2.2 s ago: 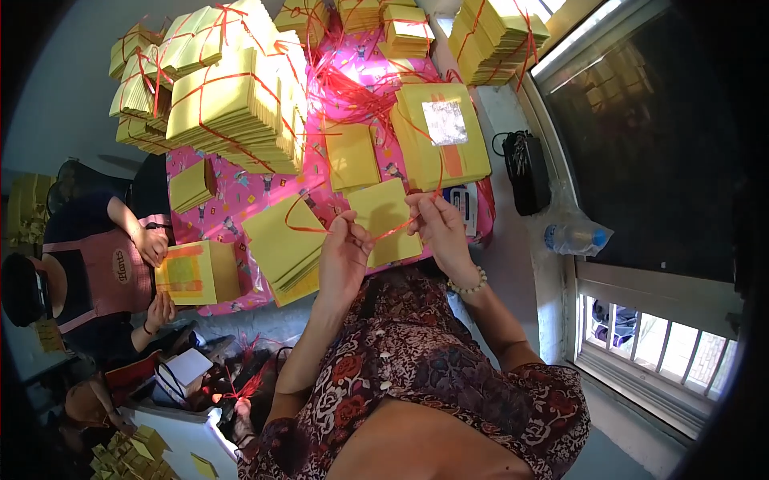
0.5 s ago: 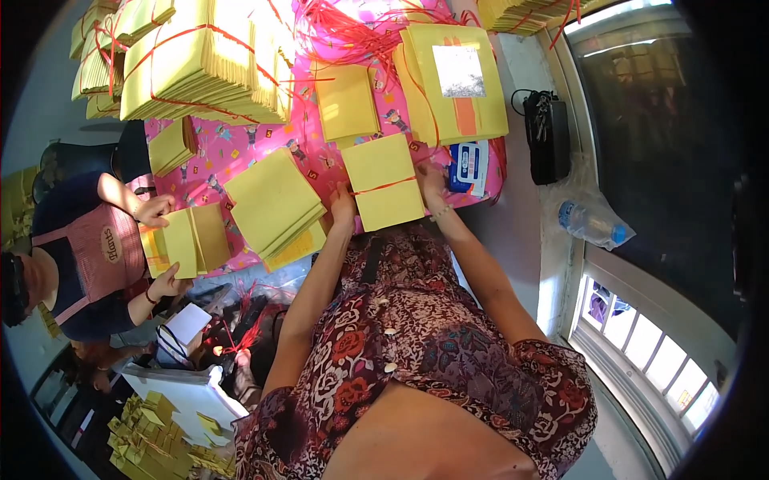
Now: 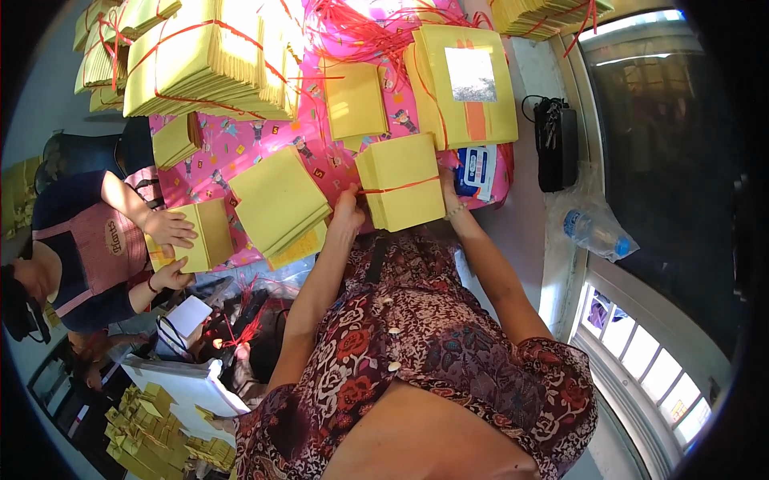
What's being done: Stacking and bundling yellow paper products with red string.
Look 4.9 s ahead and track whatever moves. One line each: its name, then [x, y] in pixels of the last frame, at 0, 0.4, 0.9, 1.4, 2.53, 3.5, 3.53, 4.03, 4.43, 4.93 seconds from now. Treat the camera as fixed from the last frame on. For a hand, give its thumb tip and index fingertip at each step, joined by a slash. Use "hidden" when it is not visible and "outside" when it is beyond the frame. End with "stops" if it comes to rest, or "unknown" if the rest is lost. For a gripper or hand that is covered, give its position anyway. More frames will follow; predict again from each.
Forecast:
stack of folded yellow paper: [400, 182] [416, 203] [409, 214] [423, 219] [454, 209] [430, 211] [429, 211] [428, 206] [417, 197] [409, 194]
red string: [401, 187] [400, 230] [368, 182] [391, 167] [402, 173] [397, 180] [397, 180] [391, 182] [387, 182] [386, 187]
left hand: [349, 182]/[365, 179] [358, 175]/[377, 172] [373, 182]/[383, 184] [395, 177]/[394, 178] [404, 179]/[400, 181] [377, 187]/[382, 183] [377, 186]/[382, 182] [372, 176]/[375, 172] [349, 141]/[350, 143] [353, 156]/[353, 163]
right hand: [417, 164]/[412, 165] [433, 165]/[420, 167] [423, 148]/[419, 153] [427, 159]/[426, 159] [417, 183]/[422, 169] [430, 179]/[433, 184] [432, 185]/[434, 190] [420, 213]/[416, 217] stops

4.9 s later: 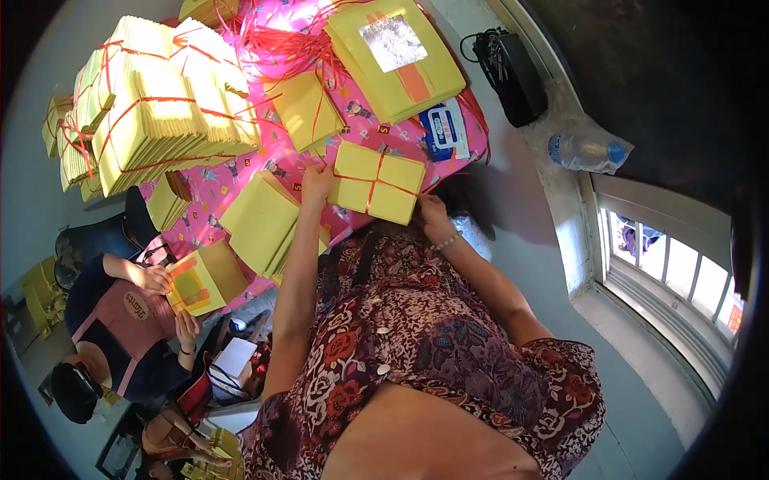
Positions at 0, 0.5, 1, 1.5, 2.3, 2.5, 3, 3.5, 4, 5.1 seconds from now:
stack of folded yellow paper: [376, 182] [376, 187] [384, 191] [382, 168] [384, 183] stops
red string: [375, 181] [375, 186] [382, 190] [379, 168] [381, 176] [384, 169] [385, 179] [393, 174] [402, 174] [398, 179]
left hand: [330, 163]/[333, 169] [338, 165]/[341, 167] [321, 161]/[330, 153] [321, 168]/[328, 158] [410, 181]/[408, 178] [410, 182]/[407, 180] [376, 190]/[372, 187] [404, 184]/[405, 171] [408, 175]/[412, 168] [389, 177]/[391, 172]
right hand: [415, 194]/[414, 195] [418, 188]/[418, 194] [437, 160]/[436, 163] [430, 151]/[430, 152] [425, 178]/[428, 172] [419, 177]/[419, 171] [419, 170]/[421, 166] [417, 175]/[416, 171] [419, 169]/[417, 167] [424, 176]/[430, 173]

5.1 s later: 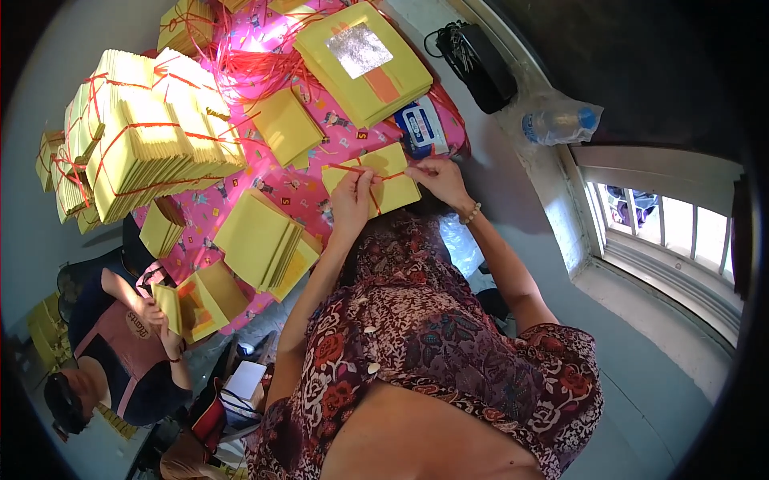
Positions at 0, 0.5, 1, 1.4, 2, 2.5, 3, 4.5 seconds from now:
red string: [382, 179] [389, 176] [391, 177] [402, 167] [398, 175] [402, 173] [400, 170] [386, 182]
left hand: [372, 177]/[374, 172] [386, 181]/[390, 177] [383, 181]/[386, 179] [396, 180]/[396, 175] [397, 176]/[398, 174] [398, 176]/[397, 171] [394, 176]/[396, 172] [351, 191]/[336, 175]
right hand: [407, 173]/[415, 170] [409, 171]/[412, 171] [412, 168]/[416, 169] [407, 150]/[421, 151] [402, 187]/[407, 186] [405, 181]/[411, 175] [404, 173]/[408, 170] [436, 175]/[446, 165]

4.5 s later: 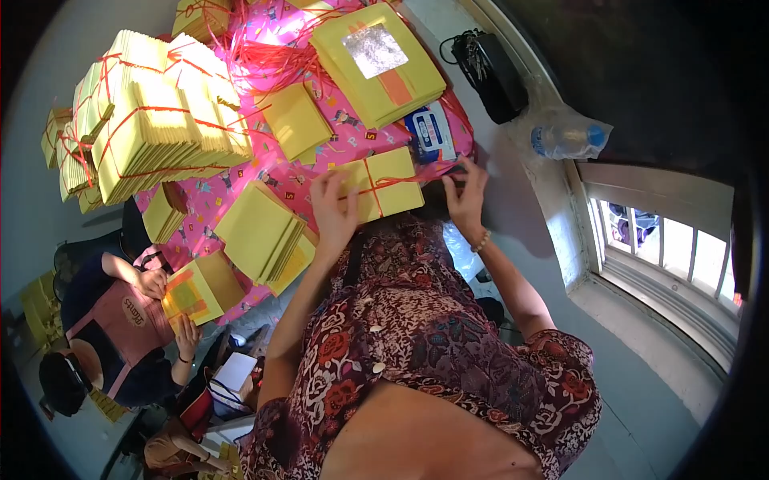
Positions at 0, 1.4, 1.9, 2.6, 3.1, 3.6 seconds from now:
stack of folded yellow paper: [377, 186] [360, 190] stops
red string: [392, 182] [360, 190] stops
left hand: [356, 190]/[342, 173] [332, 176]/[319, 173] [334, 176]/[321, 174] [336, 178]/[322, 178] [349, 189]/[336, 186] [345, 189]/[330, 182]
right hand: [442, 179]/[453, 170] [376, 174]/[387, 156] [382, 156]/[377, 155] [388, 152]/[374, 159] [388, 181]/[388, 169] [379, 190]/[378, 177]

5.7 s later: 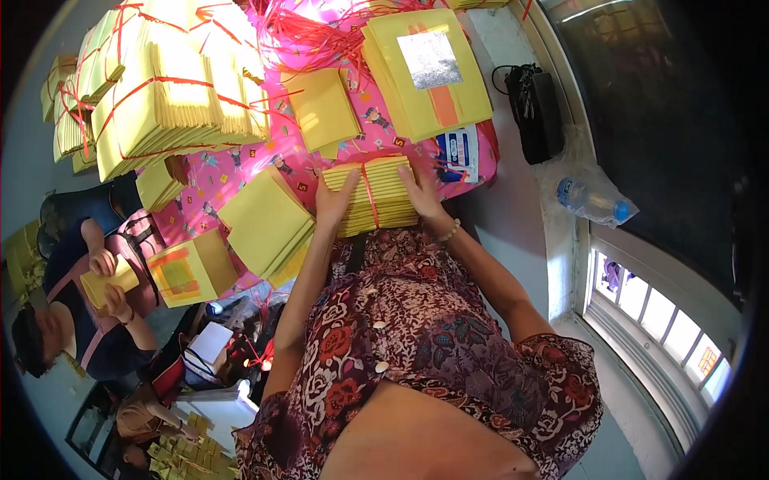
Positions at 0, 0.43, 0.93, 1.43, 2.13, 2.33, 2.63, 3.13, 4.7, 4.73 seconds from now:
left hand: [353, 171]/[337, 168] [360, 176]/[345, 166] [365, 190]/[345, 172] [350, 175]/[340, 166] [346, 180]/[324, 166] [362, 189]/[338, 170] [361, 185]/[341, 168] [348, 177]/[331, 163] [331, 171]/[346, 169] [330, 172]/[344, 170]
right hand: [400, 168]/[396, 161] [393, 178]/[389, 171] [392, 190]/[392, 180] [390, 189]/[390, 176] [417, 163]/[402, 169] [406, 182]/[399, 179] [400, 182]/[395, 173] [399, 180]/[402, 165] [406, 182]/[401, 169] [405, 184]/[402, 168]

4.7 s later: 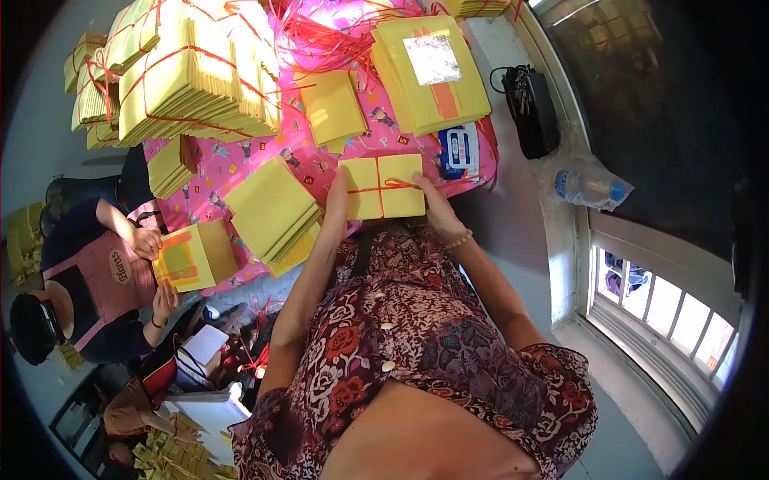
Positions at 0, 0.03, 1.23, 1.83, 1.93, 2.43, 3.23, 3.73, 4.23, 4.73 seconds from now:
red string: [381, 187] [381, 187] [381, 190] [382, 191] [380, 191] [378, 193] [368, 196] [369, 194] stops
left hand: [340, 169]/[354, 170] [339, 170]/[352, 171] [369, 192]/[340, 169] [370, 191]/[342, 169] [368, 188]/[342, 169] [372, 192]/[343, 171] [362, 197]/[347, 180] [353, 189]/[337, 178] [356, 185]/[345, 179] [362, 184]/[328, 167]
right hand: [413, 183]/[408, 172] [413, 184]/[409, 171] [418, 178]/[420, 173] [403, 189]/[412, 174] [404, 189]/[413, 175] [401, 194]/[409, 188] [394, 199]/[407, 188] [397, 190]/[416, 163] [395, 195]/[403, 176] [386, 192]/[402, 155]

